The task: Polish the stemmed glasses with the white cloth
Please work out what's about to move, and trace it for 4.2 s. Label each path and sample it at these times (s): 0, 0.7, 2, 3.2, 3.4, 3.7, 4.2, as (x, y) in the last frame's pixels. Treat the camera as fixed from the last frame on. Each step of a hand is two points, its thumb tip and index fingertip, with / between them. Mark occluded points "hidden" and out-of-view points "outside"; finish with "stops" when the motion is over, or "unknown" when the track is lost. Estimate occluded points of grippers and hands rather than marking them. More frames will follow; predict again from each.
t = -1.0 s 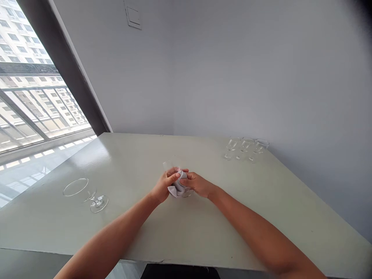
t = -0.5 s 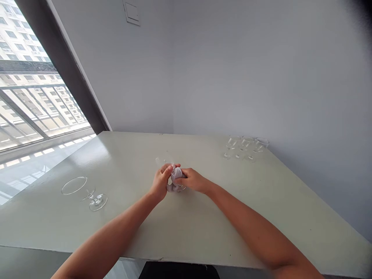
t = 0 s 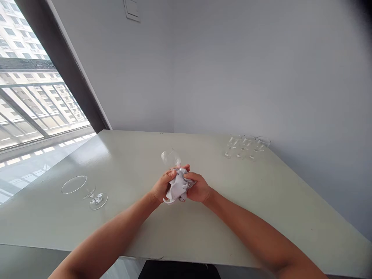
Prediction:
white cloth: (178, 188) (181, 173) (179, 184) (187, 197) (186, 196) (186, 197) (183, 191)
clear stemmed glass: (173, 164) (163, 161) (159, 161) (219, 146) stops
left hand: (177, 172)/(185, 169) (169, 163)/(171, 163) (174, 166)/(172, 164) (190, 187)/(192, 174) (189, 185)/(190, 171) (182, 174)/(183, 167) (122, 206)/(103, 218)
right hand: (184, 175)/(178, 177) (183, 171)/(187, 175) (175, 179)/(174, 185) (215, 153)/(215, 155) (216, 153)/(217, 154) (201, 169)/(202, 175) (192, 184)/(187, 180)

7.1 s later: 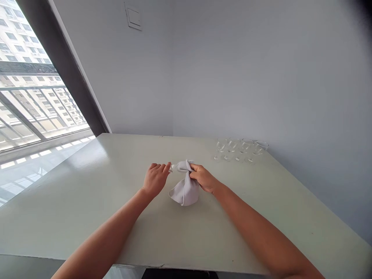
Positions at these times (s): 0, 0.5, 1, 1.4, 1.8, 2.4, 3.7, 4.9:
white cloth: (185, 187) (185, 188) (196, 183) (191, 185) (193, 174) (184, 173) (187, 168) (180, 190)
clear stemmed glass: (180, 167) (181, 172) (187, 170) (184, 179) (185, 179) (173, 166) (165, 172) (165, 173)
left hand: (168, 171)/(171, 165) (173, 175)/(174, 172) (180, 179)/(182, 176) (180, 184)/(181, 181) (183, 179)/(183, 187) (176, 172)/(174, 165) (172, 169)/(166, 166) (175, 172)/(163, 165)
right hand: (191, 178)/(181, 172) (184, 176)/(183, 177) (192, 174)/(192, 174) (191, 193)/(187, 187) (198, 184)/(196, 184) (199, 157)/(186, 160) (186, 169)/(187, 174) (181, 173)/(177, 181)

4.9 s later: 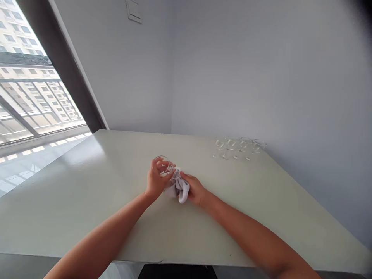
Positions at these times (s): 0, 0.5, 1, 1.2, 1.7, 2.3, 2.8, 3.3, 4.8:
white cloth: (180, 187) (180, 194) (187, 195) (189, 197) (189, 195) (186, 196) (197, 198) (194, 186) (194, 188)
clear stemmed glass: (166, 170) (165, 164) (189, 158) (205, 149) stops
left hand: (175, 169)/(163, 162) (176, 170)/(164, 160) (185, 180)/(180, 163) (188, 190)/(189, 180) (185, 190)/(190, 180) (179, 179)/(179, 173) (177, 173)/(180, 171) (177, 182)/(181, 180) (174, 192)/(178, 194)
right hand: (181, 171)/(177, 179) (176, 179)/(177, 172) (188, 165)/(188, 167) (202, 155)/(202, 160) (203, 154)/(204, 154) (199, 194)/(197, 190) (225, 185)/(220, 178) (214, 183)/(208, 178) (220, 200)/(215, 201)

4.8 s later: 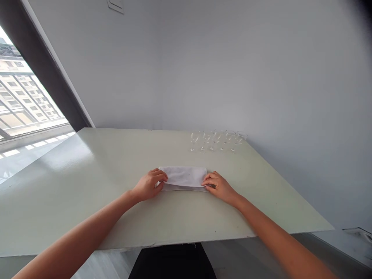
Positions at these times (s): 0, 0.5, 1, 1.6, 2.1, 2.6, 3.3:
white cloth: (183, 178) (181, 181) (207, 177) (286, 210) (186, 182) (176, 141) (167, 154)
left hand: (164, 183)/(168, 185) (146, 160)/(149, 166) (143, 159)/(145, 166) (144, 159)/(147, 168) (145, 160)/(147, 169) stops
right hand: (206, 187)/(202, 188) (186, 176)/(175, 171) (203, 183)/(196, 172) (268, 197)/(270, 187) (178, 181)/(173, 173) (169, 138)/(170, 135) (157, 150)/(161, 148)

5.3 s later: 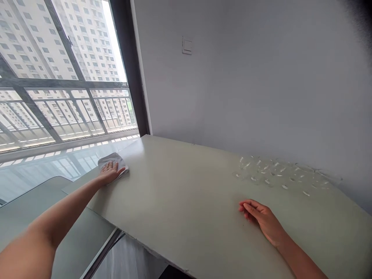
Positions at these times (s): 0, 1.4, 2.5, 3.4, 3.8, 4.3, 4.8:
white cloth: (112, 166) (247, 225) stops
clear stemmed glass: (260, 170) (260, 170) (260, 170) (215, 156) (154, 155) (154, 151) (153, 151)
clear stemmed glass: (243, 167) (241, 164) (160, 144) stops
clear stemmed glass: (275, 173) (275, 173) (275, 173) (275, 173) (275, 173) (275, 173) (264, 171)
left hand: (125, 167)/(117, 162) (244, 174)/(238, 164) (172, 154)/(168, 149) (218, 159)/(217, 157) (159, 157)/(158, 156) (158, 156)/(157, 155) (157, 162)/(154, 156)
right hand: (245, 204)/(239, 205) (268, 193)/(267, 193) (261, 194)/(260, 195) (264, 195)/(263, 196) (259, 197)/(259, 197) (262, 190)/(262, 188) (251, 172)/(257, 173)

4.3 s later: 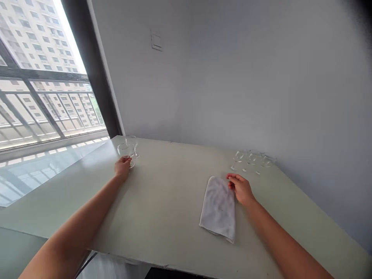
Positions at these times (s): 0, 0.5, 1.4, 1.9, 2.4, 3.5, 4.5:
clear stemmed glass: (237, 160) (229, 160) (113, 168) (113, 165) stops
clear stemmed glass: (250, 162) (250, 162) (250, 162) (248, 160) (223, 159) (97, 185) (96, 176)
clear stemmed glass: (264, 164) (264, 164) (264, 164) (264, 164) (264, 164) (265, 164) (174, 179)
left hand: (131, 159)/(131, 158) (130, 165)/(126, 159) (126, 170)/(123, 172) (121, 170)/(120, 171) (120, 170)/(111, 163) (112, 184)/(107, 183) (153, 195)/(154, 188)
right hand: (228, 176)/(228, 175) (220, 163)/(224, 163) (239, 177)/(237, 174) (240, 166)/(244, 164) (215, 166)/(215, 162) (254, 167)/(260, 165) (172, 189)/(169, 179)

